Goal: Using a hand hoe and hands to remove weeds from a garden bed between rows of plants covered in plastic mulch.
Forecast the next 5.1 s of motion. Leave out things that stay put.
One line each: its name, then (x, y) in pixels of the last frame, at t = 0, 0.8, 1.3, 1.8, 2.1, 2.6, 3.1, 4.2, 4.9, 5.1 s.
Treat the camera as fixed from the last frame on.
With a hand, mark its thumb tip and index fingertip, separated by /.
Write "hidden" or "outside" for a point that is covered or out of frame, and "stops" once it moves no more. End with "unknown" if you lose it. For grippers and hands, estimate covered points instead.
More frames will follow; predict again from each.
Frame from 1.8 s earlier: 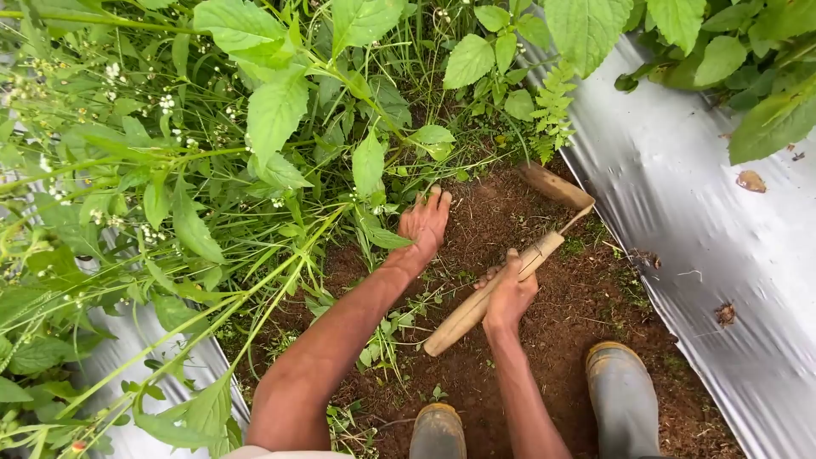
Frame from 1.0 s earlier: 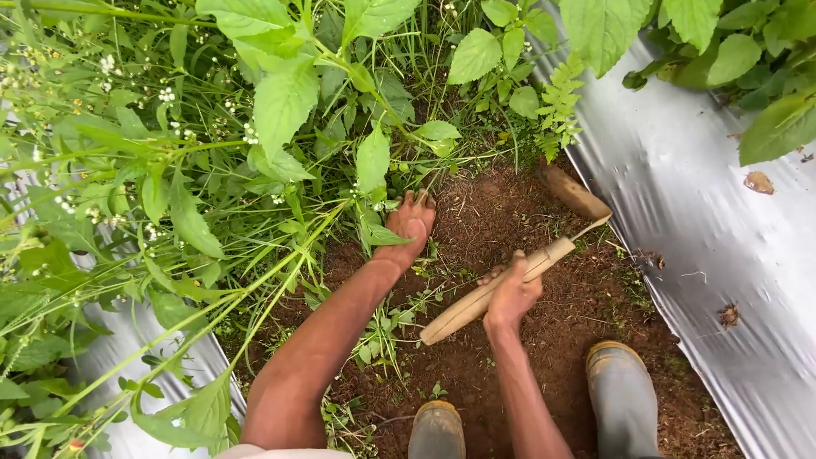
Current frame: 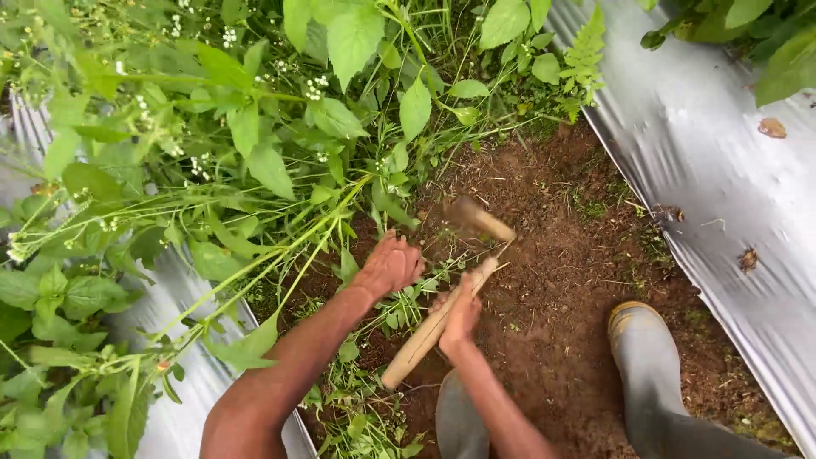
hand hoe with wooden handle: (467, 286) (491, 285) (527, 274) (546, 269) (581, 262) (593, 269) (586, 283) (609, 273) (591, 288) (612, 287)
left hand: (415, 262)/(400, 270) (482, 204)/(485, 179) (460, 223)/(476, 196) (479, 217)/(493, 194) (549, 202)/(546, 181) (559, 200)/(552, 191) (566, 213)/(561, 195) (555, 209)/(559, 206) (574, 223)/(581, 194) (581, 231)/(580, 209)
right hand: (463, 273)/(450, 285) (488, 273)/(475, 287) (525, 262)/(509, 273) (540, 259)/(525, 268) (573, 253)/(563, 261) (578, 263)/(572, 270) (576, 277)/(566, 286) (595, 267)/(590, 274) (578, 282)/(568, 290) (597, 280)/(587, 288)

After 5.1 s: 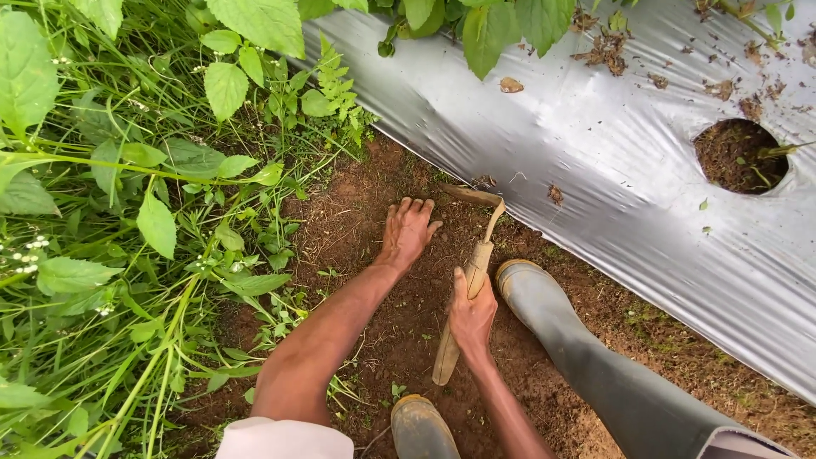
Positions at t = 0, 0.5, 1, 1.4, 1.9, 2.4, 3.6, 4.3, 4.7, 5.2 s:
hand hoe with wooden handle: (474, 273) (467, 273) (450, 291) (435, 295) (417, 262) (391, 293) (373, 311) (366, 300) (362, 286) (393, 230)
left hand: (438, 226)/(429, 206) (414, 231)/(418, 229) (393, 244)/(391, 246) (386, 244)/(385, 224) (357, 261)/(354, 230) (346, 265)/(343, 236) (314, 295)/(306, 275) (354, 320)/(344, 304) (327, 283)/(315, 283) (323, 250)/(317, 249)
right hand: (460, 273)/(457, 283) (454, 277)/(455, 286) (440, 283)/(430, 295) (430, 284)/(417, 296) (408, 250)/(402, 266) (382, 285)/(376, 301) (362, 307)/(363, 325) (356, 293)/(358, 313) (354, 281)/(357, 297) (376, 228)/(378, 245)

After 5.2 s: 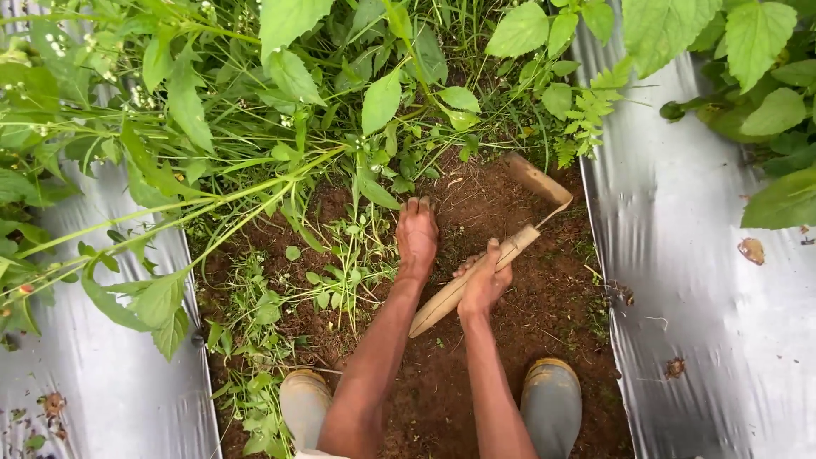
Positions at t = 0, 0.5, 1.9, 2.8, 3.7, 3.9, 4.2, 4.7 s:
hand hoe with wooden handle: (505, 252) (487, 270) (499, 270) (482, 276) (494, 280) (451, 283) (485, 281) (467, 288)
left hand: (433, 208)/(429, 202) (403, 233)/(409, 232) (438, 226)/(428, 221) (432, 216)/(431, 218) stops
right hand: (495, 239)/(481, 250) (477, 254)/(464, 264) (496, 255)/(485, 268) (471, 264)/(459, 272) (484, 266)/(468, 274) (440, 278)/(432, 290) (475, 266)/(461, 275) (458, 275)/(445, 281)

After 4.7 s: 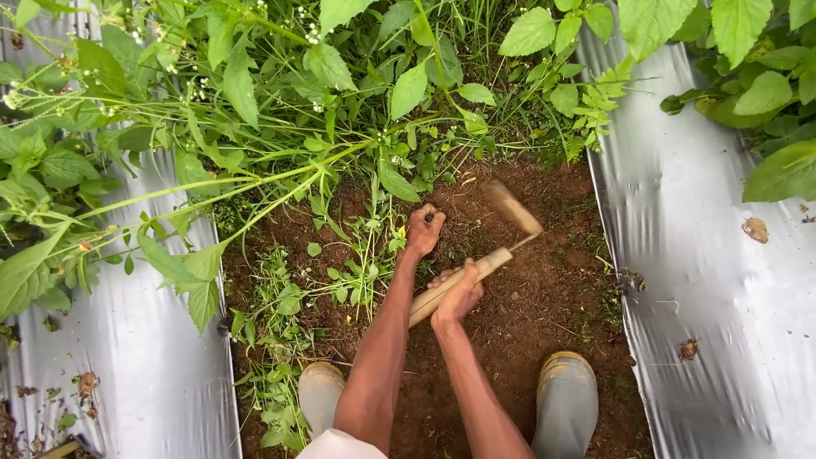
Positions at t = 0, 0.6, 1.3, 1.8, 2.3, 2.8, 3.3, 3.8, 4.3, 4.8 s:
hand hoe with wooden handle: (479, 269) (449, 282) (507, 274) (499, 270) (480, 272) (462, 262) (424, 273) (437, 240) (408, 261) (466, 241)
left hand: (442, 215)/(441, 218) (415, 223)/(407, 223) (461, 257)/(463, 247) (420, 247)/(427, 234) (431, 257)/(427, 255) (374, 260)/(366, 245) (347, 245)/(361, 236) (368, 238)/(385, 215) (377, 232)/(380, 228) (400, 214)/(394, 220)
right hand: (471, 256)/(458, 263) (439, 275)/(434, 286) (505, 261)/(491, 273) (498, 257)/(486, 268) (476, 258)/(467, 271) (458, 246)/(449, 258) (414, 265)/(408, 275) (433, 227)/(427, 241) (400, 249)/(399, 263) (459, 231)/(454, 244)

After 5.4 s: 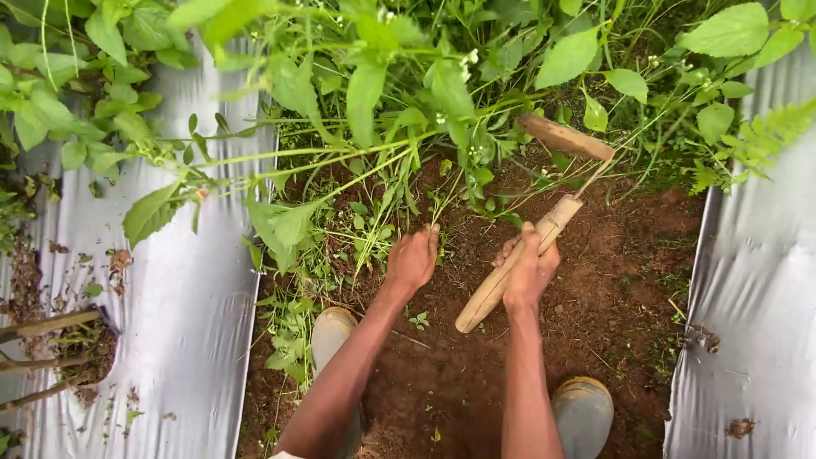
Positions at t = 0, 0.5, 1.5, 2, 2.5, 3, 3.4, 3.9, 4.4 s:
hand hoe with wooden handle: (541, 233) (559, 256) (487, 282) (424, 321) (457, 331) (457, 344) stops
bunch of leafy green weeds: (367, 237) (367, 237) (404, 239) (341, 264) (353, 272) (356, 271) (322, 298) (297, 306) (292, 309)
left hand: (434, 235)/(434, 248) (469, 206)/(451, 167) (390, 239)/(390, 228) (316, 299)/(314, 279) (356, 310)/(340, 305) (334, 298)/(334, 297) (282, 310)/(284, 313) (275, 323)/(279, 332) (257, 321)/(272, 324)
right hand: (529, 222)/(521, 227) (555, 239)/(542, 248) (485, 267)/(468, 277) (417, 309)/(409, 315) (451, 326)/(469, 330) (370, 318)/(377, 277) (330, 333)/(337, 323) (305, 327)/(320, 327) (309, 337)/(323, 309)

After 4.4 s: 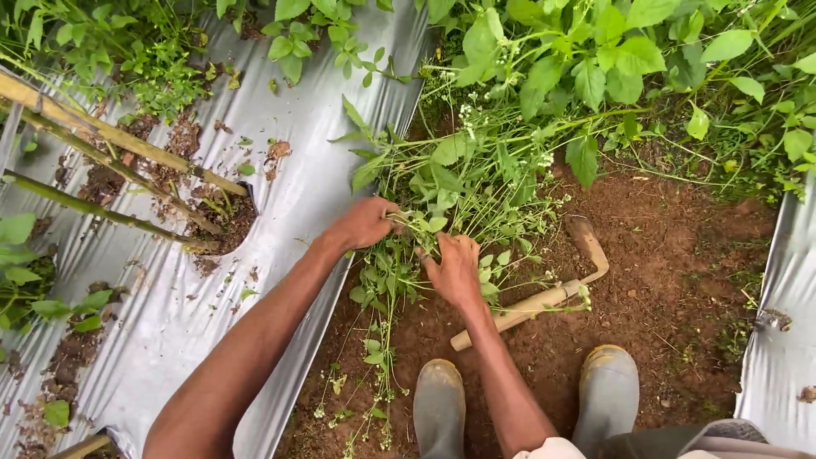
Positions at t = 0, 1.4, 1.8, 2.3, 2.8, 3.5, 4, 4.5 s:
hand hoe with wooden handle: (546, 300) (546, 300) (546, 300) (552, 292) (579, 255) (650, 250) (718, 221) (721, 198)
bunch of leafy green weeds: (421, 224) (427, 230) (434, 226) (425, 231) (418, 191) (418, 191) (418, 191) hidden
left hand: (391, 226)/(402, 233) (386, 227)/(411, 177) (439, 152)/(461, 126) (449, 214)/(450, 172) (504, 234)/(519, 203) (690, 203)/(677, 205) (640, 181)/(630, 186) (596, 208)/(585, 214)
right hand: (422, 259)/(435, 239) (475, 218)/(475, 209) (560, 260)/(562, 257) (537, 292)/(563, 300) (579, 245)/(584, 247) (639, 245)/(635, 251) (705, 213)/(698, 222) (721, 190)/(722, 202)

